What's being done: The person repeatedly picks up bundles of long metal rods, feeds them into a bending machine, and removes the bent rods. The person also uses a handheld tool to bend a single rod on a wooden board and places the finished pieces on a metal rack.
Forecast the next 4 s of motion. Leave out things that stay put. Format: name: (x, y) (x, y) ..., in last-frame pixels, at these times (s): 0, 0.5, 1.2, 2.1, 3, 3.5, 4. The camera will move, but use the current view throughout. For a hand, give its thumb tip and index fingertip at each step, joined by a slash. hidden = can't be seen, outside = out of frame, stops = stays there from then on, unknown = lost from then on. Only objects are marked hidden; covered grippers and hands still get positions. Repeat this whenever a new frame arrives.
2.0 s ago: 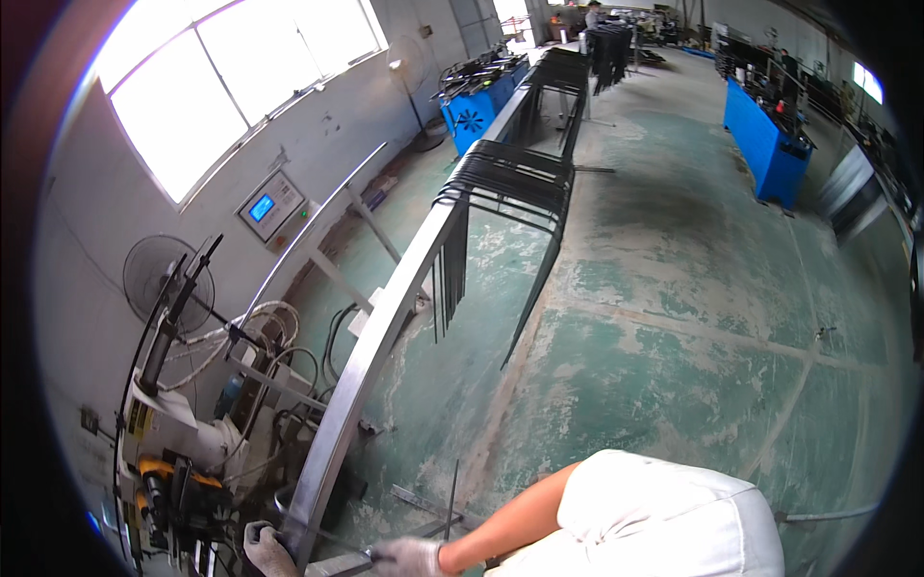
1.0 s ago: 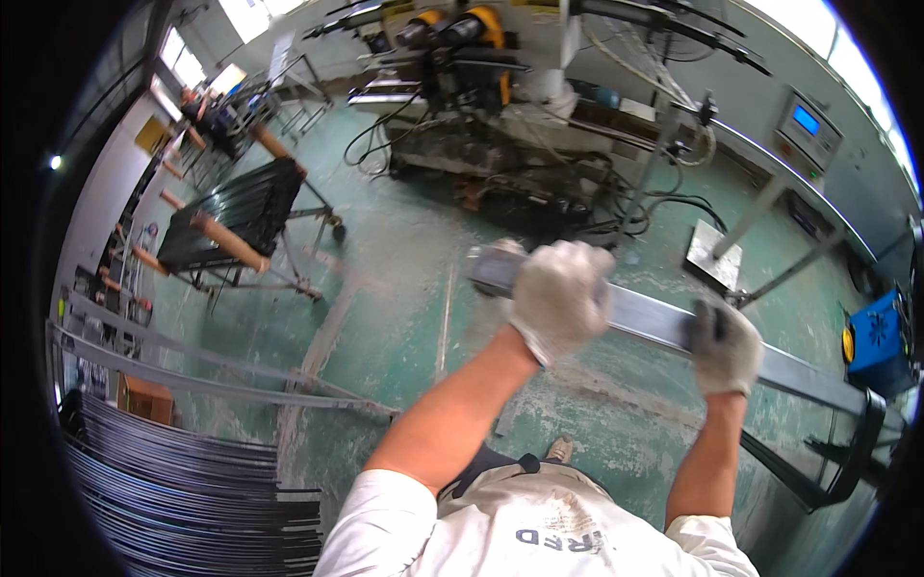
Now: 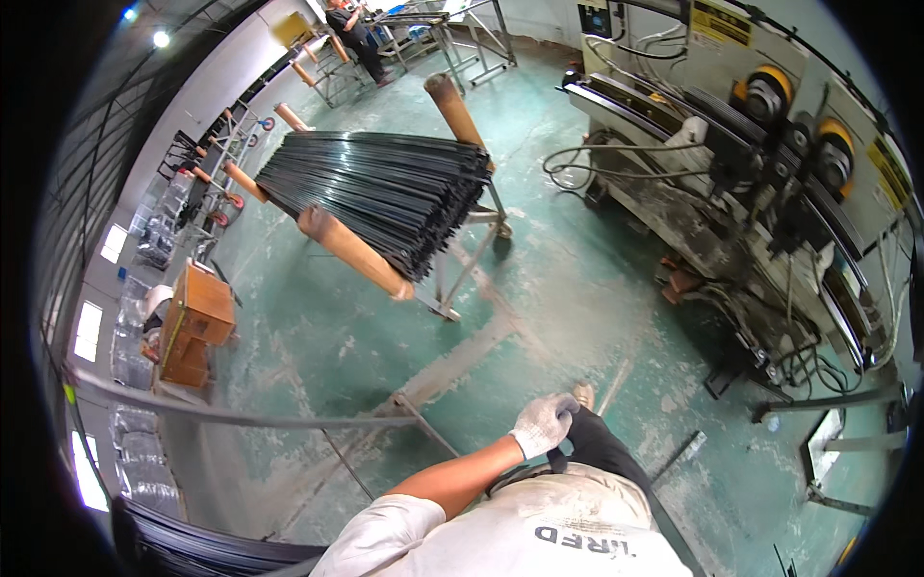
bundle of black metal rods: hidden hidden hidden hidden (366, 158) (389, 166) (503, 204)
left hand: (568, 410)/(574, 406) (459, 314)/(464, 312) (402, 306)/(403, 304) (418, 273)/(421, 272) (415, 254)/(417, 252) (411, 190)/(419, 194) (418, 158)/(423, 162)
right hand: (639, 510)/(642, 512) (468, 237)/(477, 238) (407, 240)/(423, 248) (428, 184)/(441, 167) (429, 179)/(440, 180) (494, 197)/(516, 197) (615, 264)/(621, 265)

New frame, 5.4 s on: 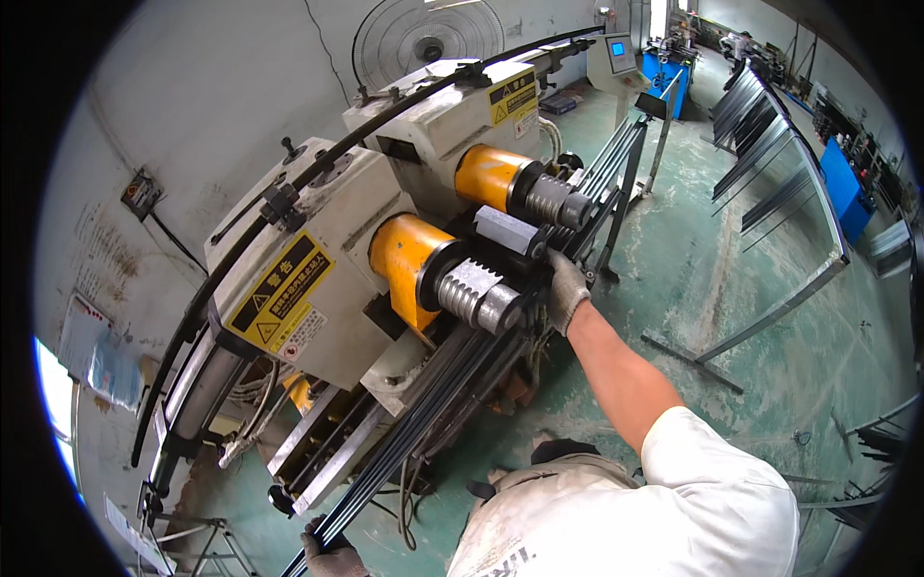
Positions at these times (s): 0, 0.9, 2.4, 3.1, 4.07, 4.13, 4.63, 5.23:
bundle of black metal rods: (505, 320) (511, 294) (526, 293) (502, 297) (502, 309) (504, 306) (569, 326) (561, 306)
left hand: (302, 537)/(304, 520) (314, 510)/(307, 502) (337, 476)/(341, 458) (309, 535)/(313, 514) outside/(248, 562) outside/(247, 560) (342, 564)/(341, 549) (406, 508)/(405, 503)
right hand: (542, 246)/(530, 248) (533, 256)/(519, 251) (550, 246)/(533, 263) (568, 241)/(546, 248) (616, 390)/(607, 395) (599, 393)/(595, 407) (561, 368)/(569, 379) (574, 382)/(583, 389)

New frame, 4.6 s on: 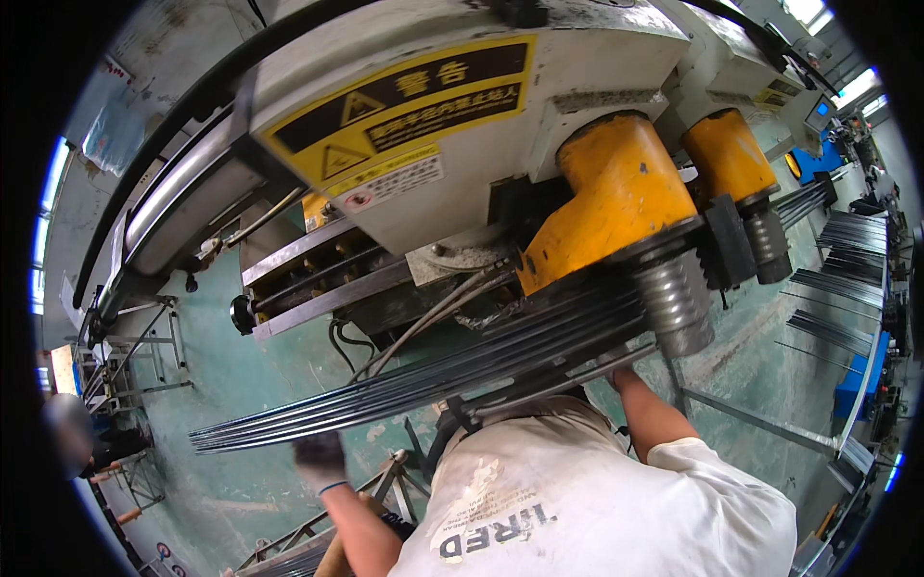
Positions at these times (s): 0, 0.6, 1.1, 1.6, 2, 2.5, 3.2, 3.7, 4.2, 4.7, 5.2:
bundle of black metal rods: (635, 300) (643, 278) (641, 244) (648, 228) (659, 246) (657, 235) (664, 234) (675, 243) (689, 245) (683, 253) (704, 276)
left hand: (288, 438)/(293, 419) (386, 407)/(388, 401) (324, 411)/(341, 395) (270, 434)/(269, 391) (67, 426)/(85, 306) unknown
right hand: (603, 333)/(601, 345) (609, 357)/(609, 366) (703, 308)/(693, 296) (709, 234)/(692, 227) (712, 227)/(691, 217) (707, 224)/(696, 207) (710, 226)/(695, 210) (701, 221)/(688, 205) (711, 224)/(696, 207) (674, 226)/(666, 216) (685, 229)/(677, 216)

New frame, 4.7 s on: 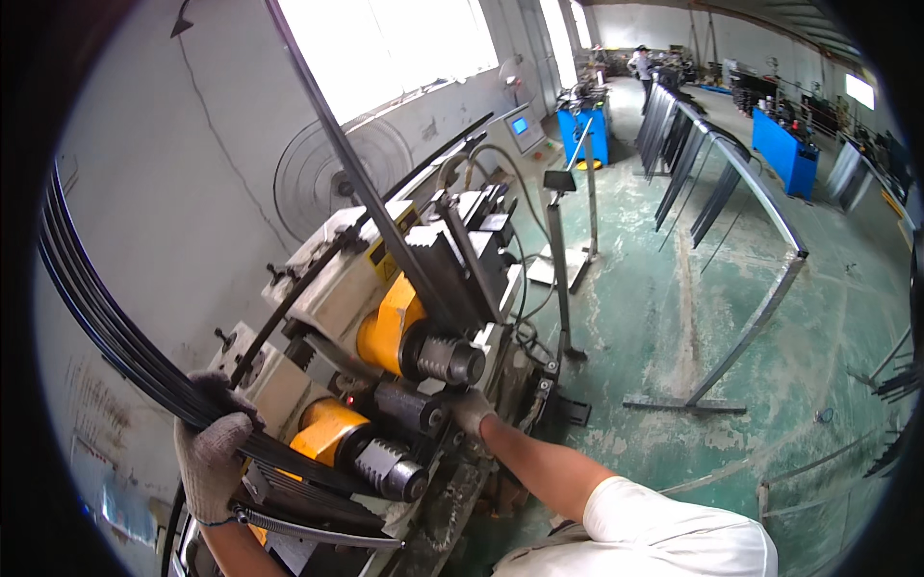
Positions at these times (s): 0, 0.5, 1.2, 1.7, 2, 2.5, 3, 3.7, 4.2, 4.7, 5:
bundle of black metal rods: (436, 418) (444, 425) (444, 434) (594, 427) (756, 351) (774, 266) (753, 280) stops
left hand: (241, 421)/(220, 376) (245, 429)/(224, 384) (241, 431)/(220, 397) outside outside/(536, 569) (694, 457)/(693, 455) (677, 520)/(662, 524) unknown
right hand: (438, 400)/(437, 396) (438, 397)/(438, 390) (435, 402)/(432, 397) (580, 400)/(576, 406) (754, 319)/(754, 324) (782, 235)/(783, 234) (756, 248)/(751, 244) outside unknown

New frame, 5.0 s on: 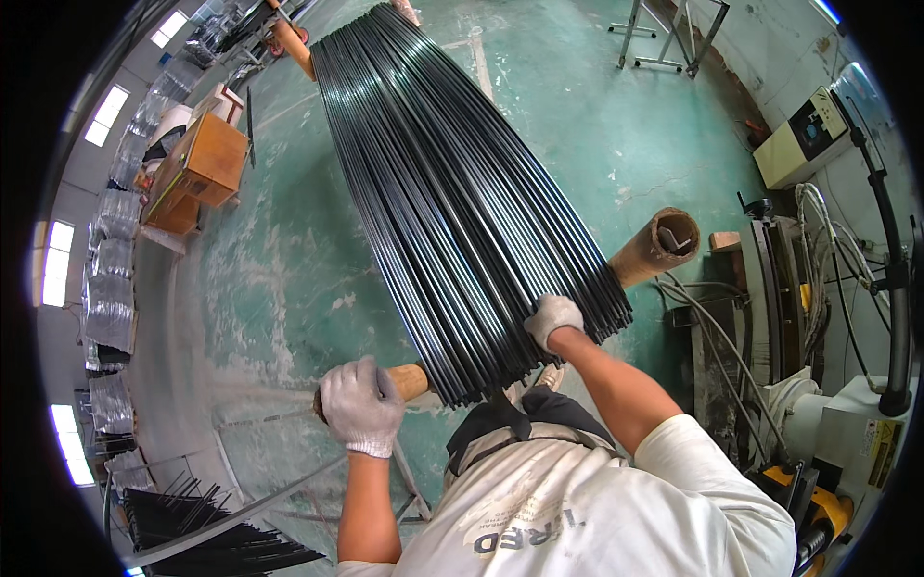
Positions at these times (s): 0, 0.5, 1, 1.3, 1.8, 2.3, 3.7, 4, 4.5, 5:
bundle of black metal rods: (462, 188) (452, 195) (497, 279) (525, 369) (678, 528) (762, 551) (777, 548) (774, 557) (771, 545) (794, 540)
left hand: (378, 372)/(370, 361) (383, 376)/(376, 368) (492, 343)/(496, 341) (520, 305)/(529, 318) (730, 373)/(735, 362) (859, 422)/(860, 411) (829, 340)/(828, 350) (828, 402)/(824, 409) (827, 393)/(825, 401) (827, 301)/(827, 311)
right hand: (533, 320)/(543, 313) (518, 308)/(536, 305) (613, 516)/(623, 513) (596, 568)/(605, 572) outside outside (771, 571)/(774, 559) outside/(745, 573) (683, 571)/(678, 563) (689, 536)/(686, 533)

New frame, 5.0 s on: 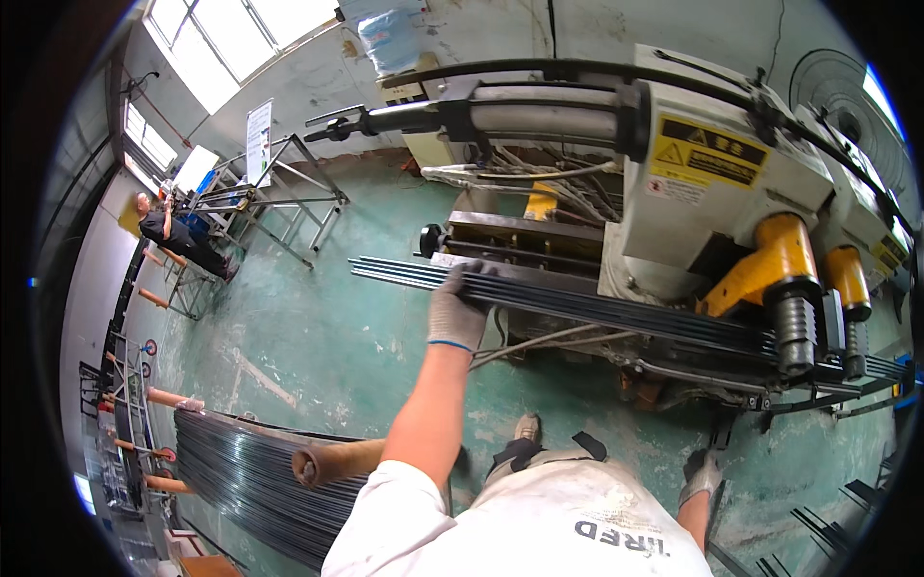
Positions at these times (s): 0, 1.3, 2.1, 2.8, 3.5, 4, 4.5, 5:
bundle of black metal rods: (772, 343) (749, 337) (787, 374) (774, 367) (802, 355) (819, 355) (831, 363) (834, 364)
left hand: (456, 266)/(474, 263) (365, 261)/(369, 249) (351, 299)/(372, 295) (480, 325)/(491, 324) (516, 299)/(540, 289) (519, 200)/(528, 185) (764, 103)/(725, 51) (906, 211)/(895, 176)
right hand: (710, 447)/(704, 449) (668, 452)/(665, 454) (656, 438)/(651, 447) (675, 443)/(669, 452) (819, 377)/(808, 368) (824, 348)/(809, 342) (824, 331)/(819, 325) (826, 334)/(826, 327)

